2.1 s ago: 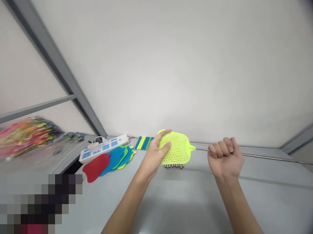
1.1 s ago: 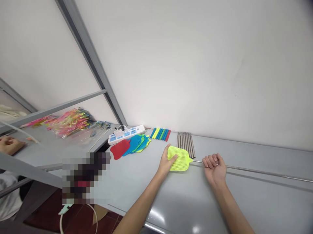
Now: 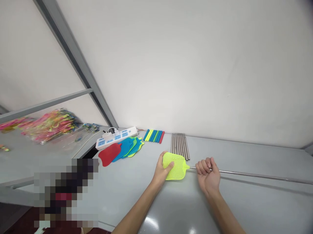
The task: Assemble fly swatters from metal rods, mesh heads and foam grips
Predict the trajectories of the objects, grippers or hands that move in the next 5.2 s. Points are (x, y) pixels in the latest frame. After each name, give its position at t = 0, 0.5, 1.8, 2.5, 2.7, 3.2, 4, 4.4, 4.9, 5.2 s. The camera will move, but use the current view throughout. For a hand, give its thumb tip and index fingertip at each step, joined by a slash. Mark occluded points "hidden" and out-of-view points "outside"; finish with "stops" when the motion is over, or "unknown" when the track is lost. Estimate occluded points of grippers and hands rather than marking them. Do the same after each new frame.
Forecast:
neon yellow fly swatter with telescopic metal rod: (237, 173) (242, 173) (233, 160) (235, 169) (231, 169) (224, 169) (238, 170) (235, 171) (224, 168) (219, 162)
left hand: (173, 161)/(168, 152) (175, 162)/(168, 153) (165, 153)/(159, 145) (165, 156)/(159, 148) (164, 156)/(159, 148) (165, 155)/(160, 149) (172, 161)/(165, 151) (175, 162)/(168, 152) (176, 162)/(168, 152) (170, 159)/(163, 149)
right hand: (212, 158)/(210, 168) (210, 158)/(208, 167) (232, 154)/(235, 160) (235, 162)/(237, 172) (233, 162)/(235, 172) (228, 162)/(229, 173) (226, 162)/(226, 173) (219, 162)/(219, 173) (213, 160)/(214, 169) (228, 158)/(229, 163)

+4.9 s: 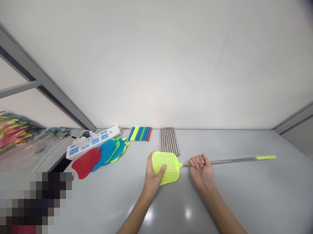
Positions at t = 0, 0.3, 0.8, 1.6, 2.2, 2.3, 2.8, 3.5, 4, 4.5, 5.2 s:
neon yellow fly swatter with telescopic metal rod: (214, 162) (208, 157) (204, 159) (211, 158) (215, 156) (215, 156) (210, 159) (200, 159) (198, 161) (192, 164) (196, 166)
left hand: (165, 165)/(156, 152) (159, 162)/(150, 150) (157, 162)/(148, 151) (160, 163)/(152, 152) (164, 164)/(156, 151) (164, 164)/(156, 151) (152, 159)/(147, 153) (146, 159)/(146, 155) (143, 160)/(145, 157) (136, 163)/(137, 160) (139, 163)/(140, 159)
right hand: (203, 155)/(204, 164) (217, 151)/(218, 156) (214, 151)/(217, 157) (212, 152)/(214, 157) (226, 150)/(226, 153) (228, 150)/(228, 153) (243, 154)/(245, 156) (228, 152)/(230, 156) (225, 153)/(227, 156) (215, 156)/(218, 158) (216, 158)/(218, 160)

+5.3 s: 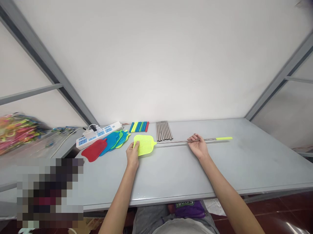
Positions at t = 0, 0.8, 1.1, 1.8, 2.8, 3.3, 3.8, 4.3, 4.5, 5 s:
neon yellow fly swatter with telescopic metal rod: (183, 142) (185, 140) (184, 139) (184, 139) (190, 140) (187, 141) (183, 144) (182, 147) (180, 147) (177, 150)
left hand: (140, 142)/(140, 141) (149, 143)/(147, 143) (149, 143)/(147, 143) (148, 144)/(146, 145) (147, 143)/(146, 143) (144, 143)/(143, 145) (163, 151)/(165, 145) (172, 150)/(173, 151) (171, 149)/(172, 151) (171, 150)/(171, 154)
right hand: (197, 135)/(198, 136) (197, 135)/(198, 129) (196, 134)/(197, 129) (194, 134)/(196, 131) (197, 136)/(198, 132) (197, 136)/(198, 134) (192, 137)/(193, 137) (192, 137)/(194, 141) (191, 136)/(193, 140) (188, 137)/(188, 143)

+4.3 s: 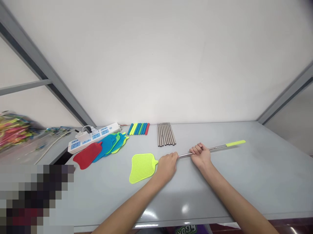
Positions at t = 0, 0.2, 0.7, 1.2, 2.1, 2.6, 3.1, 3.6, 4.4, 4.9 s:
neon yellow fly swatter with telescopic metal rod: (187, 155) (185, 155) (181, 158) (177, 156) (183, 148) (191, 149) (191, 156) (191, 156) (187, 157) (186, 158)
left hand: (175, 158)/(176, 160) (175, 158)/(176, 159) (174, 159)/(175, 163) (173, 154)/(171, 160) (168, 150)/(169, 149) (169, 152)/(169, 154) (172, 160)/(169, 168) (173, 162)/(169, 170) (174, 162)/(169, 170) (175, 163)/(172, 171)
right hand: (199, 143)/(201, 148) (198, 142)/(200, 148) (194, 144)/(195, 152) (189, 145)/(190, 149) (200, 141)/(201, 141) (208, 140)/(210, 142) (209, 143)/(214, 146) (211, 142)/(213, 147) (206, 144)/(207, 150) (199, 145)/(200, 151)

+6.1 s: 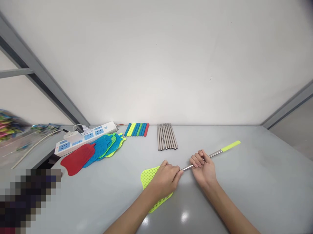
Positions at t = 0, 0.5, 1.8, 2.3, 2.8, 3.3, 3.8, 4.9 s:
neon yellow fly swatter with telescopic metal rod: (191, 166) (201, 161) (200, 162) (200, 162) (203, 157) (202, 154) (197, 153) (193, 158)
left hand: (182, 171)/(178, 180) (178, 167)/(181, 163) (178, 165)/(179, 163) (177, 165)/(178, 162) (173, 159)/(176, 158) (163, 150)/(158, 144) (161, 149)/(156, 140) (154, 148)/(156, 148)
right hand: (202, 150)/(203, 156) (213, 148)/(215, 152) (213, 149)/(216, 157) (211, 149)/(214, 157) (211, 147)/(214, 152) (209, 146)/(207, 145) (218, 149)/(218, 144) (212, 152)/(215, 151)

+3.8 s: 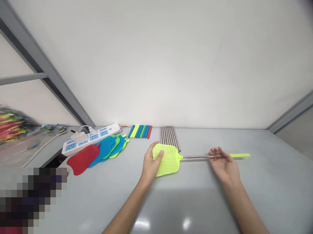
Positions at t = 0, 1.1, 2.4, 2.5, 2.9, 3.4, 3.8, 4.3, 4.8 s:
neon yellow fly swatter with telescopic metal rod: (201, 157) (196, 162) (197, 162) (196, 162) (199, 162) (201, 162) (203, 162) (206, 161) (206, 161)
left hand: (165, 151)/(159, 142) (158, 150)/(159, 150) (157, 150)/(160, 150) (157, 150)/(159, 151) (159, 150)/(161, 153) (162, 151)/(162, 154) (163, 149)/(163, 153) (163, 148)/(166, 145) (163, 149)/(166, 144)
right hand: (222, 153)/(222, 148) (215, 156)/(218, 155) (215, 157)/(217, 155) (215, 157)/(218, 155) (216, 156)/(219, 155) (218, 156)/(221, 155) (220, 156)/(224, 154) (223, 156)/(226, 154) (223, 156)/(226, 155)

